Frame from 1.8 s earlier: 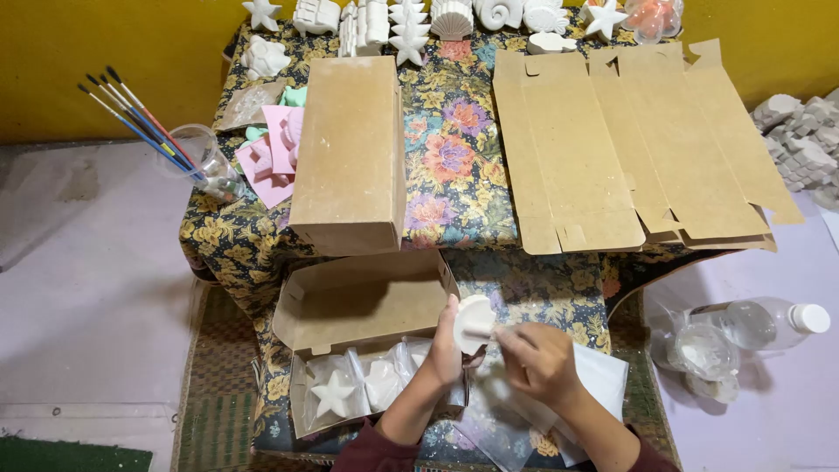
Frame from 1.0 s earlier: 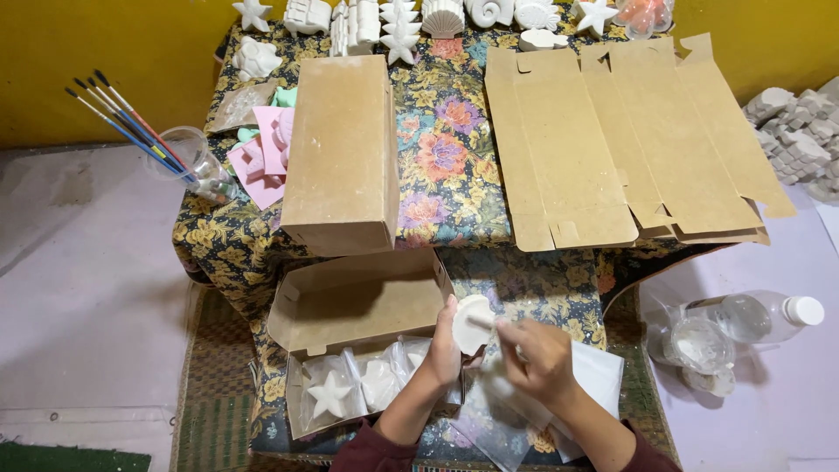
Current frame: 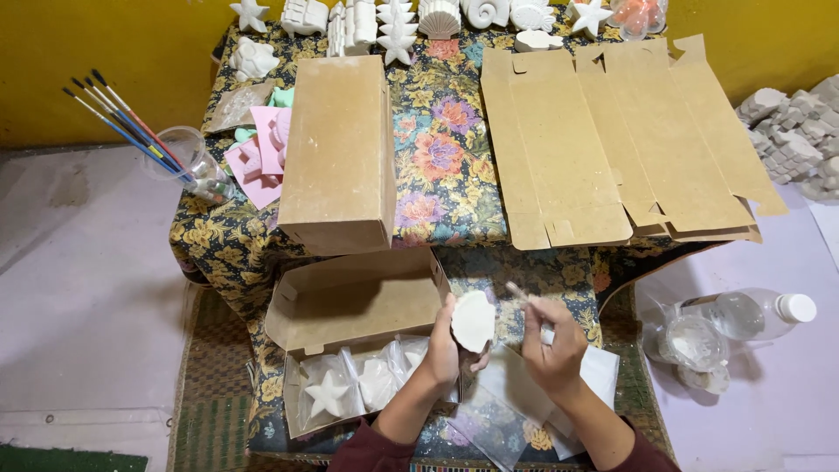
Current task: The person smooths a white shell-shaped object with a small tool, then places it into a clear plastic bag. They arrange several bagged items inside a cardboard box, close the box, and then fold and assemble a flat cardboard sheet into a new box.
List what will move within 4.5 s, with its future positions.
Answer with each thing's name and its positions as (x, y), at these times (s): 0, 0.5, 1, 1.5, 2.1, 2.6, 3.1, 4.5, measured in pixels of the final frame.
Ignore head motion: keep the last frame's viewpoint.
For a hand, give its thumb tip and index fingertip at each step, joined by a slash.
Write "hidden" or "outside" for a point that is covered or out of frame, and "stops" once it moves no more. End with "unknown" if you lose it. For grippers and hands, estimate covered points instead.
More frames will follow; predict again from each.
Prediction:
white plaster scallop shell: (472, 321) (470, 321) (461, 316) (475, 324) (473, 301) (472, 305) (469, 305) (501, 306)
small thin smoothing tool: (519, 294) (499, 309) (479, 333) (512, 300) (511, 314) (502, 318) (493, 317) (521, 291)
left hand: (449, 296)/(494, 325) (442, 297)/(490, 308) (431, 296)/(482, 300) (449, 300)/(489, 318) (470, 311)/(473, 285) (477, 305)/(479, 303) (479, 307)/(477, 299) (507, 330)/(495, 278)
right hand: (528, 312)/(533, 304) (508, 320)/(512, 316) (494, 341)/(484, 337) (518, 313)/(519, 307) (517, 323)/(510, 289) (506, 324)/(510, 319) (500, 327)/(503, 323) (519, 307)/(504, 308)

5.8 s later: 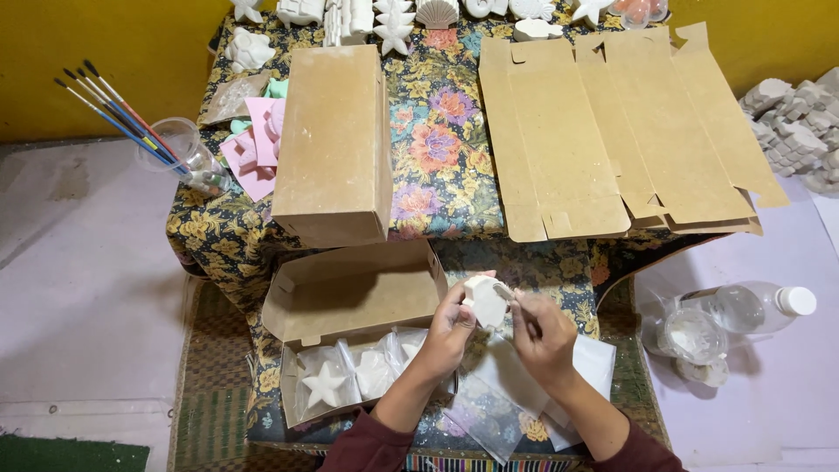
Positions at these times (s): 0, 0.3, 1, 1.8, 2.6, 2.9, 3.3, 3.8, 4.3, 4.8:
white plaster scallop shell: (486, 302) (488, 302) (490, 307) (497, 312) (494, 307) (483, 315) (477, 327) (463, 318) (460, 310) (463, 308)
small thin smoothing tool: (506, 295) (508, 293) (500, 316) (510, 302) (515, 296) (502, 306) (497, 308) (474, 337) (481, 316) (479, 317)
left hand: (476, 308)/(489, 282) (472, 310)/(492, 276) (478, 313)/(495, 281) (488, 321)/(502, 287) (475, 311)/(493, 280) (470, 299)/(496, 304) (468, 299)/(494, 319) (449, 292)/(478, 304) (434, 290)/(472, 294) (436, 295)/(475, 297)
right hand: (515, 309)/(516, 308) (516, 308)/(518, 307) (512, 325)/(515, 325) (516, 316)/(527, 309) (519, 307)/(520, 318) (510, 317)/(515, 309) (512, 317)/(513, 311) (494, 343)/(484, 337) (493, 327)/(491, 323) (494, 325)/(487, 329)

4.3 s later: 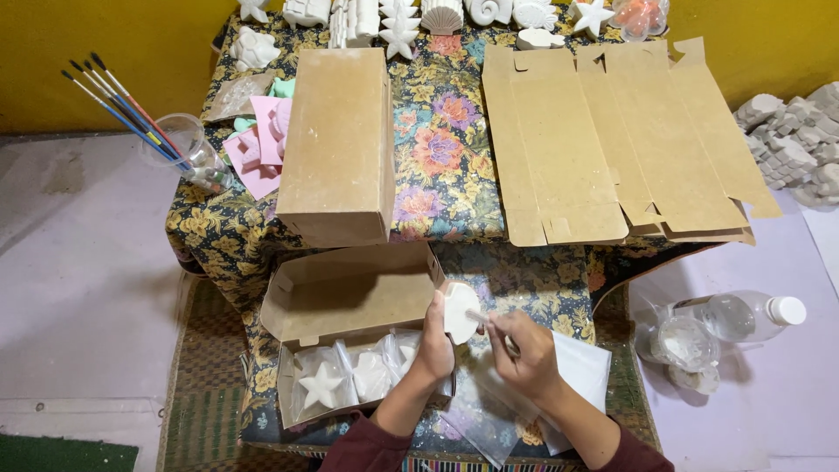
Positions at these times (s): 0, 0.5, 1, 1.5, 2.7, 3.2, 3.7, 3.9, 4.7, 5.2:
white plaster scallop shell: (460, 312) (464, 311) (483, 325) (490, 311) (472, 303) (477, 311) (496, 305) (490, 309) stops
small thin smoothing tool: (480, 319) (478, 320) (509, 321) (523, 312) (523, 314) (513, 321) (549, 323) (542, 332) (509, 308) (507, 308)
left hand: (435, 292)/(472, 297) (437, 296)/(475, 299) (469, 302)/(479, 330) (487, 306)/(494, 292) (480, 307)/(478, 282) (484, 310)/(488, 288) (495, 310)/(484, 274) (501, 320)/(492, 299) (489, 309)/(482, 301) (495, 313)/(487, 307)
right hand: (492, 330)/(490, 326) (493, 328)/(486, 332) (491, 335)/(484, 306) (515, 319)/(514, 308) (528, 321)/(529, 312) (516, 327)/(515, 323) (513, 316)/(508, 305) (509, 320)/(507, 302) (515, 322)/(519, 314) (508, 326)/(516, 316)

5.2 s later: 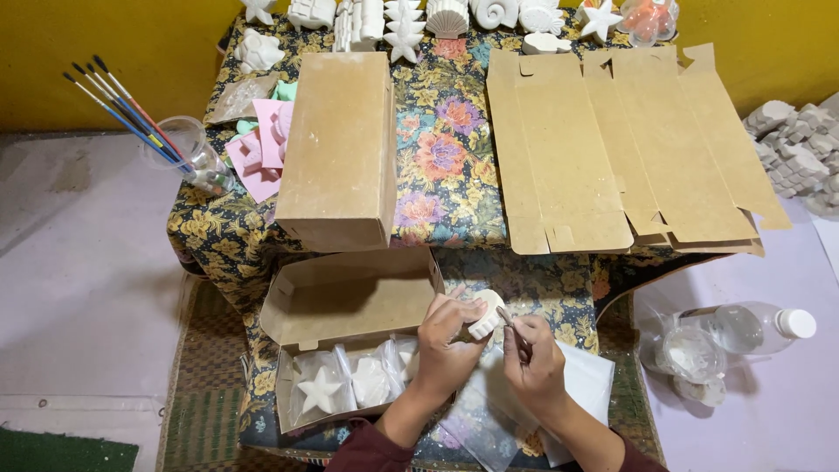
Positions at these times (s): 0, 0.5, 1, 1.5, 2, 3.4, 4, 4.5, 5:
white plaster scallop shell: (485, 313) (484, 313) (484, 312) (486, 313) (485, 315) (472, 344) (474, 338) (473, 322) (485, 320)
small thin smoothing tool: (506, 317) (500, 326) (489, 332) (511, 311) (512, 315) (495, 323) (496, 337) (500, 332) (515, 326)
left hand: (493, 323)/(485, 318) (490, 322)/(485, 313) (480, 325)/(485, 313) (489, 325)/(485, 315) (479, 332)/(477, 326) (481, 317)/(495, 325) (477, 306)/(484, 314) (473, 305)/(484, 299) (488, 316)/(484, 293)
right hand: (507, 335)/(515, 326) (506, 342)/(510, 336) (493, 346)/(500, 339) (513, 328)/(517, 320) (515, 329)/(522, 322) (502, 331)/(504, 325) (498, 342)/(499, 337) (506, 340)/(506, 329) (514, 331)/(516, 325)

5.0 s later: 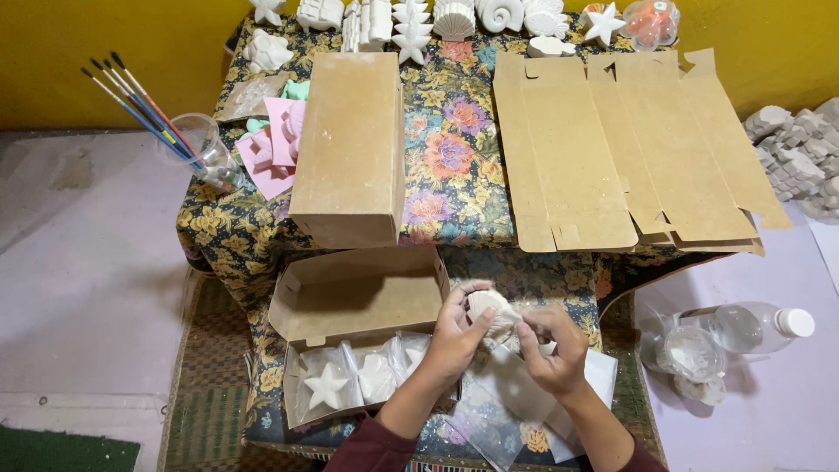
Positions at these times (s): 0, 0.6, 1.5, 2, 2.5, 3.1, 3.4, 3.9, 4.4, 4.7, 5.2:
white plaster scallop shell: (493, 315) (502, 318) (503, 305) (497, 299) (495, 299) (491, 302) stops
small thin smoothing tool: (522, 321) (535, 301) (518, 316) (518, 309) (520, 295) (470, 357) (505, 320) (511, 303) (507, 305) (512, 298) (473, 337)
left hand: (496, 311)/(491, 288) (503, 321)/(497, 295) (498, 332)/(498, 280) (496, 325)/(490, 277) (489, 319)/(484, 274) (497, 317)/(492, 277) (488, 319)/(480, 271) (487, 306)/(482, 270) (485, 302)/(481, 270) (493, 311)/(481, 268) (493, 319)/(485, 271)
right hand: (521, 326)/(523, 320) (526, 317)/(534, 285) (526, 324)/(527, 327) (527, 321)/(525, 324) (529, 310)/(527, 307) (487, 362)/(480, 359) (511, 327)/(513, 327) (516, 315)/(514, 312) (516, 314)/(512, 312) (519, 313)/(521, 306) (489, 346)/(487, 339)

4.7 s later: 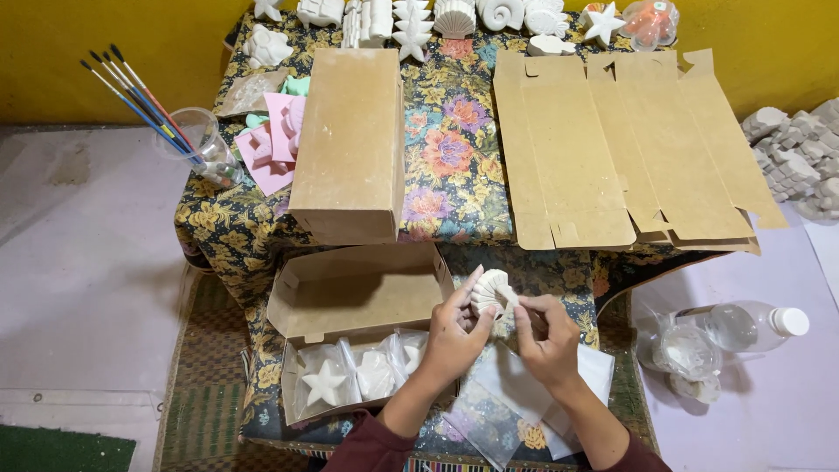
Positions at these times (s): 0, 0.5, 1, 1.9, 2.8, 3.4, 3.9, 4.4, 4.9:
white plaster scallop shell: (492, 294) (488, 296) (494, 296) (493, 293) (497, 322) (485, 318) (486, 318) (483, 312) (494, 317)
small thin smoothing tool: (513, 296) (474, 335) (518, 314) (524, 313) (512, 313) (510, 318) (514, 324) (513, 331) (541, 308)
left hand: (494, 309)/(482, 266) (494, 317)/(486, 269) (492, 311)/(482, 268) (484, 301)/(482, 268) (490, 314)/(503, 316) (482, 308)/(485, 299) (482, 308)/(488, 297) (477, 302)/(487, 296) (501, 328)/(501, 292)
right hand: (520, 311)/(522, 304) (489, 343)/(488, 337) (519, 316)/(515, 316) (518, 316)/(516, 317) (492, 343)/(505, 303) (521, 327)/(521, 322) (517, 328)/(519, 324) (509, 331)/(512, 340) (537, 329)/(543, 289)

